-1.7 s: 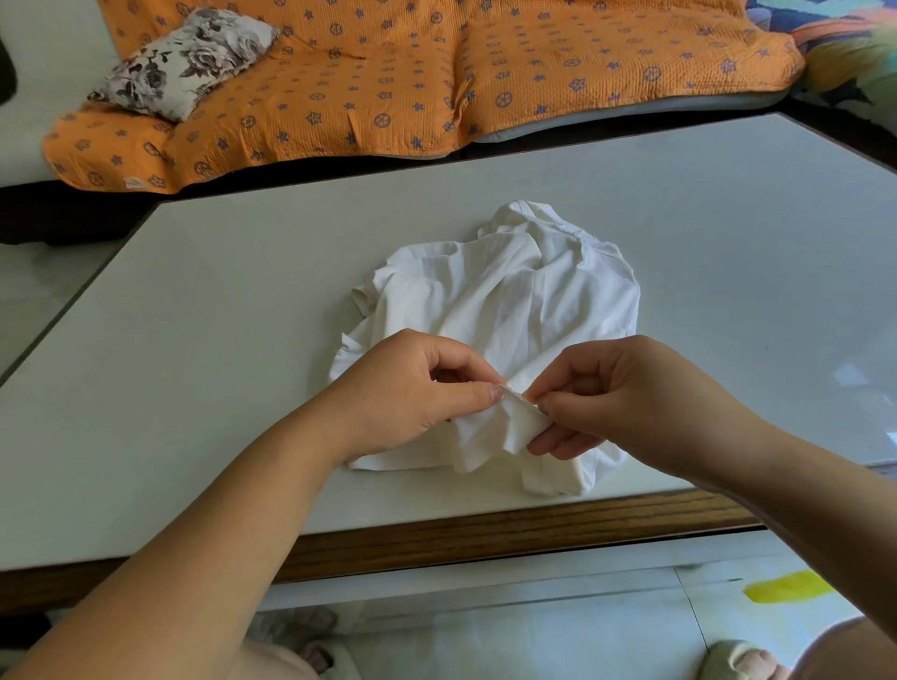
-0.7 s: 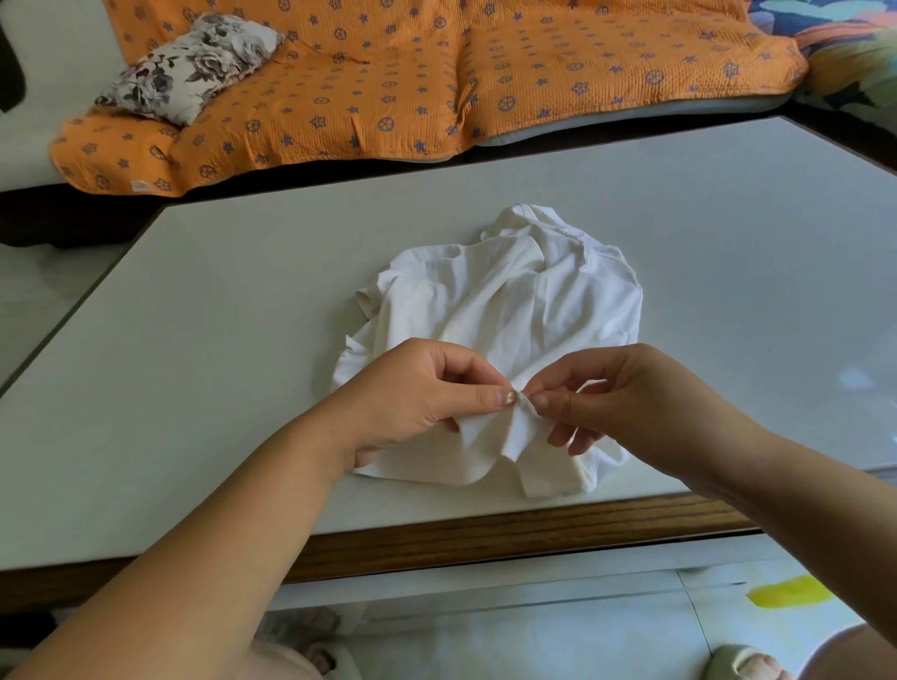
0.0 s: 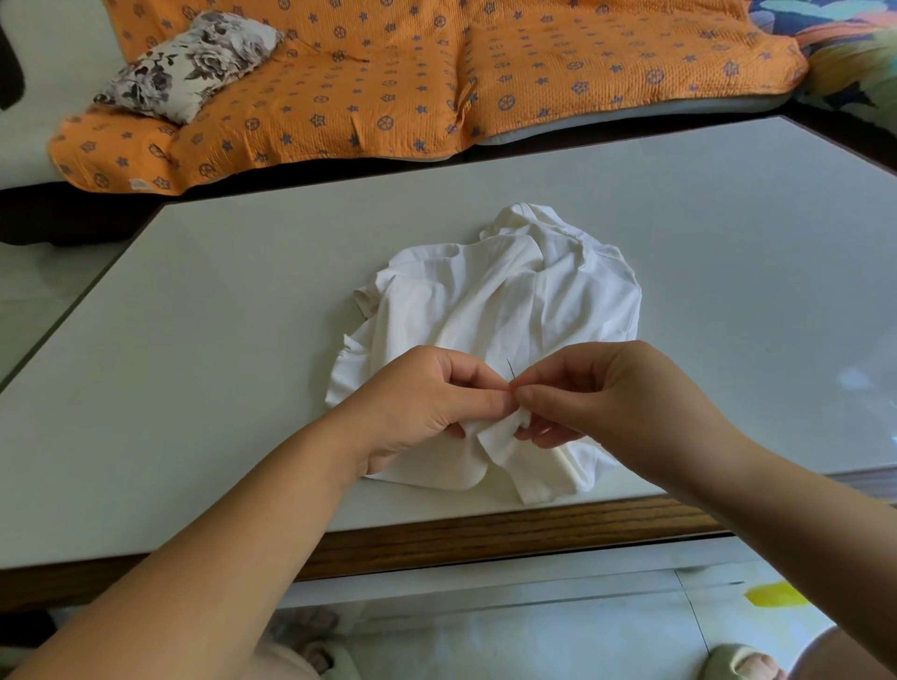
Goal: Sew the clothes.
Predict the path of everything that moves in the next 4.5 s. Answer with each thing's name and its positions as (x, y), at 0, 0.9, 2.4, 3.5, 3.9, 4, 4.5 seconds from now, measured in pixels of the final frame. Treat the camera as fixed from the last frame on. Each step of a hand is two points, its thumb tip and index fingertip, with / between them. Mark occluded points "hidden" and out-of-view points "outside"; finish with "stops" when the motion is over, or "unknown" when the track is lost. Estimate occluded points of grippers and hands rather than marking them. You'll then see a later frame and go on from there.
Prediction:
sewing needle with thread: (512, 372) (663, 233) (557, 345) (515, 390) (522, 379) stops
left hand: (519, 403)/(523, 406) (508, 408)/(515, 404) (513, 393)/(517, 394) (512, 388)/(516, 390) (518, 383)/(528, 377) (519, 389)/(534, 383) (526, 398)/(535, 395)
right hand: (520, 395)/(509, 400) (660, 250)/(649, 253) (554, 363)/(552, 377) (530, 394)/(522, 408) (527, 382)/(533, 396) (532, 376)/(540, 380) (534, 353)/(534, 368)

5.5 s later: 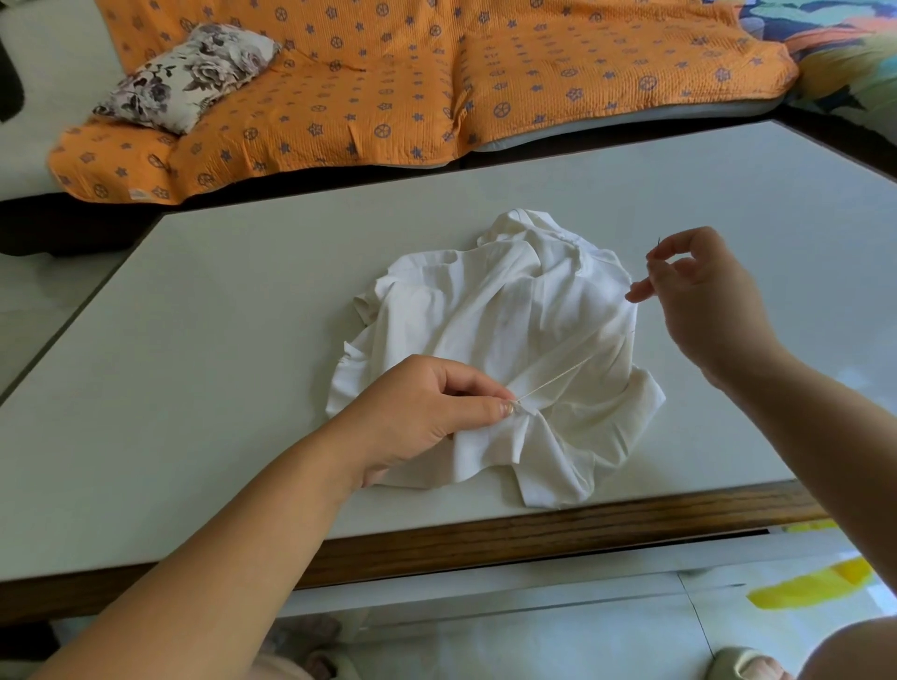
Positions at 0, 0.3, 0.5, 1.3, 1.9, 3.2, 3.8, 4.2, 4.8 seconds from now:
sewing needle with thread: (657, 245) (621, 271) (541, 359) (519, 405) (519, 407) (509, 382) (610, 288) (662, 241) (550, 334)
right hand: (664, 260)/(655, 257) (629, 279)/(621, 284) (538, 362)/(538, 373) (536, 411)/(516, 414) (538, 416)/(520, 419) (519, 393)/(509, 394) (614, 292)/(611, 292) (662, 251)/(657, 258) (555, 343)/(552, 357)

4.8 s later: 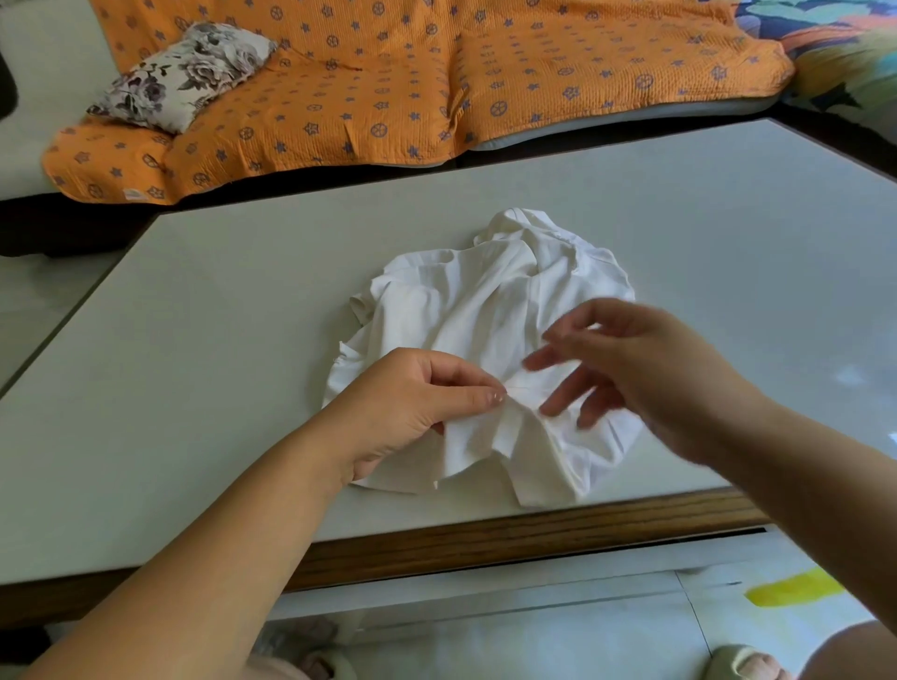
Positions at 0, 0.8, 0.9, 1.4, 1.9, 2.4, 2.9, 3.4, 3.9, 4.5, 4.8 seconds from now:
sewing needle with thread: (547, 334) (536, 366) (539, 359) (513, 407) (511, 406) (519, 387) (516, 389) (599, 295) (664, 235) (542, 349) (526, 391)
left hand: (506, 400)/(512, 395) (515, 406)/(514, 402) (510, 404)/(513, 398) (510, 403)/(510, 399) (505, 401)/(504, 397) (511, 395)/(520, 384) (519, 409)/(529, 404) (515, 406)/(525, 399) (514, 414)/(524, 408) (510, 415)/(523, 408) (501, 412)/(508, 405)
right hand: (551, 343)/(549, 357) (535, 379)/(532, 390) (540, 370)/(537, 382) (517, 399)/(519, 420) (516, 405)/(515, 426) (525, 392)/(529, 411) (522, 390)/(518, 399) (598, 294)/(591, 296) (653, 259)/(652, 253) (547, 355)/(543, 365) (535, 396)/(523, 397)

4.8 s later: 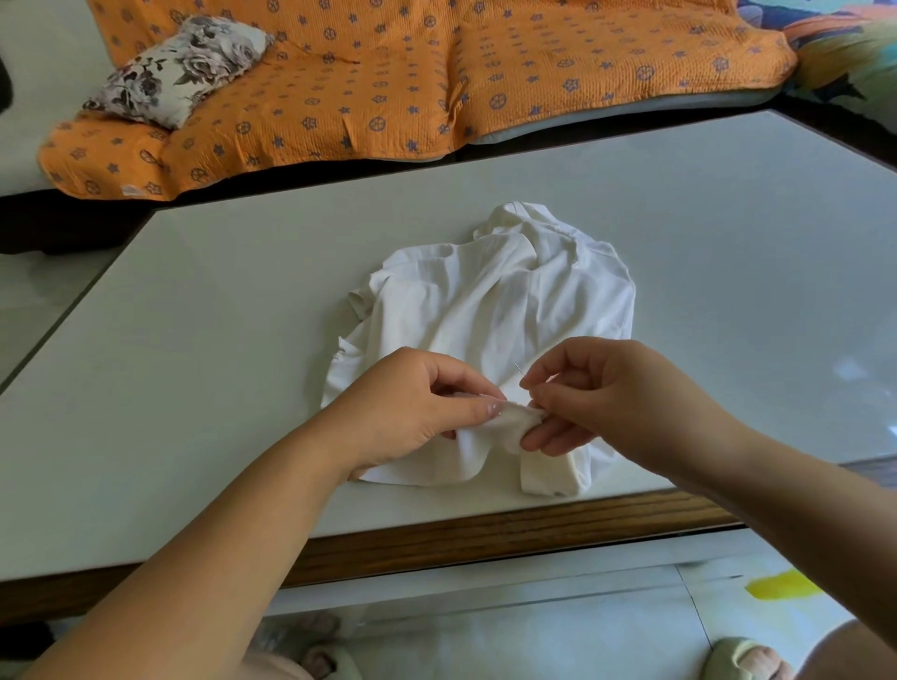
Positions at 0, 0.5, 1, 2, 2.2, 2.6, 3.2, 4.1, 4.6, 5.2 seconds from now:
sewing needle with thread: (526, 386) (520, 404) (517, 410) (510, 388) (509, 384) (520, 344) (690, 238) (526, 356) (534, 363) (507, 400)
left hand: (500, 407)/(508, 400) (496, 399)/(505, 395) (496, 402)/(504, 397) (511, 401)/(506, 397) (515, 402)/(513, 399) (514, 400)/(518, 398) (506, 404)/(510, 400) (514, 387)/(514, 386) (504, 392)/(507, 391) (504, 391)/(507, 391)
right hand: (535, 390)/(522, 391) (543, 417)/(525, 419) (539, 426)/(523, 428) (520, 404)/(511, 404) (521, 394)/(505, 391) (534, 341)/(524, 353) (668, 250)/(657, 254) (535, 355)/(524, 369) (537, 371)/(531, 386) (519, 397)/(512, 415)

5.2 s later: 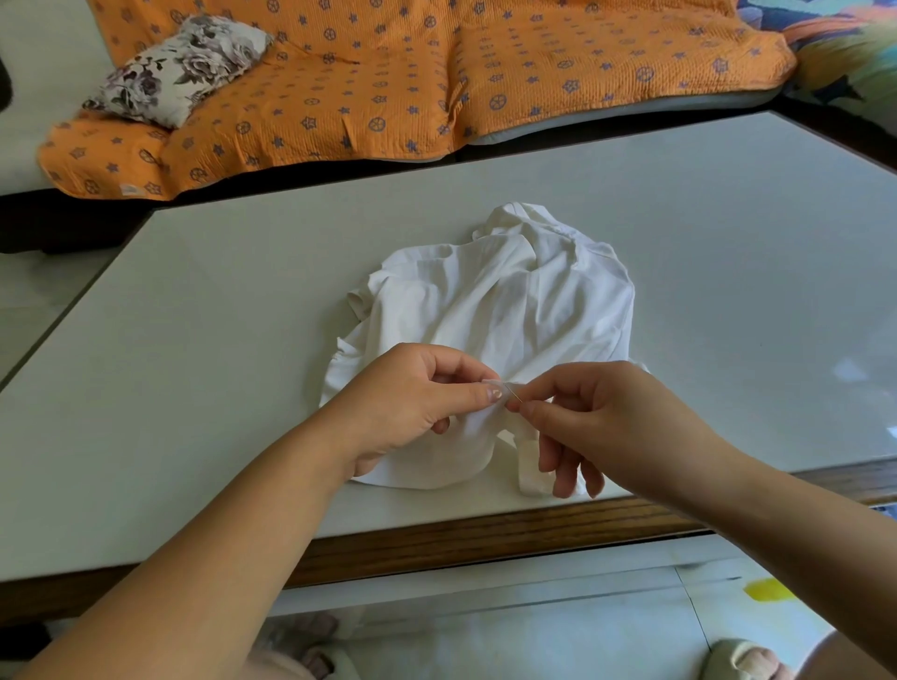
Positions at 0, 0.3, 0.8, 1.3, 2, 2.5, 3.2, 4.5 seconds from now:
sewing needle with thread: (506, 401) (503, 402) (501, 401) (509, 397) (527, 375) (583, 299) (695, 260) (558, 400)
left hand: (503, 392)/(506, 392) (501, 393)/(501, 392) (500, 400)/(499, 391) (507, 400)/(508, 399) (521, 394)/(542, 389) (534, 394)/(547, 390) (514, 402)/(526, 397) (475, 352)/(485, 350)
right hand: (518, 398)/(511, 416) (517, 402)/(507, 412) (519, 402)/(507, 409) (522, 400)/(514, 416) (530, 383)/(524, 378) (589, 302)/(584, 313) (678, 282)/(671, 288) (560, 381)/(561, 393)

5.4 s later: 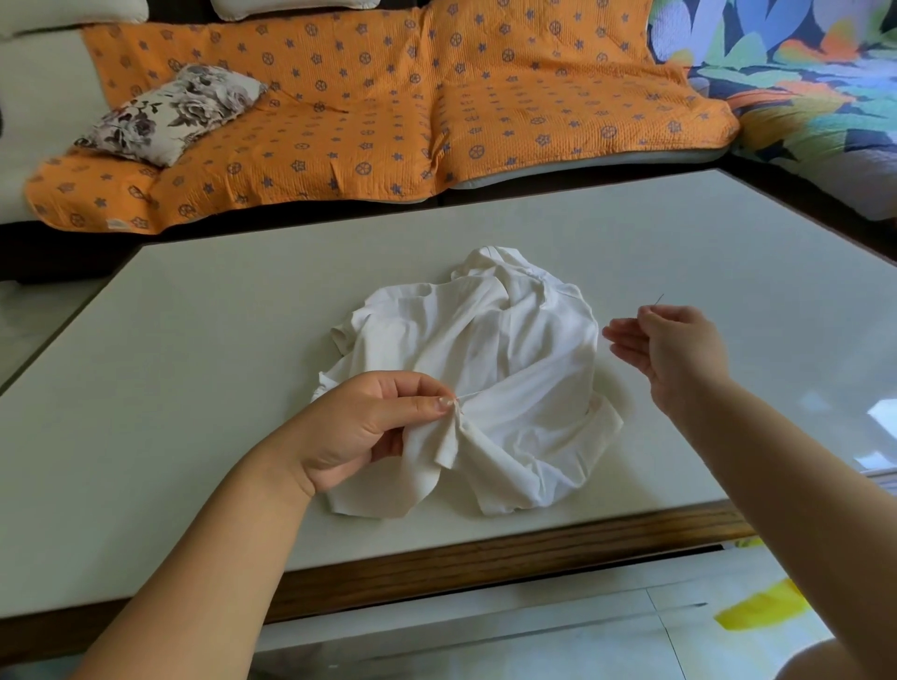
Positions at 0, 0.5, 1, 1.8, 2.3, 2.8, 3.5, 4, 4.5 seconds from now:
sewing needle with thread: (657, 301) (518, 377) (555, 373) (554, 376) (515, 412) (539, 382) (510, 430) (505, 434) (503, 426)
left hand: (450, 411)/(463, 413) (474, 402)/(479, 401) (480, 428)/(479, 424) (496, 420)/(502, 415) (505, 428)/(503, 423) (499, 430)/(494, 424) (497, 430)/(497, 424) (502, 435)/(499, 432) (509, 441)/(503, 435)
right hand: (644, 318)/(633, 316) (521, 378)/(515, 389) (554, 394)/(554, 407) (550, 399)/(552, 409) (515, 428)/(525, 438) (534, 404)/(535, 412) (531, 430)/(505, 433) (526, 434)/(508, 442) (520, 431)/(498, 429)

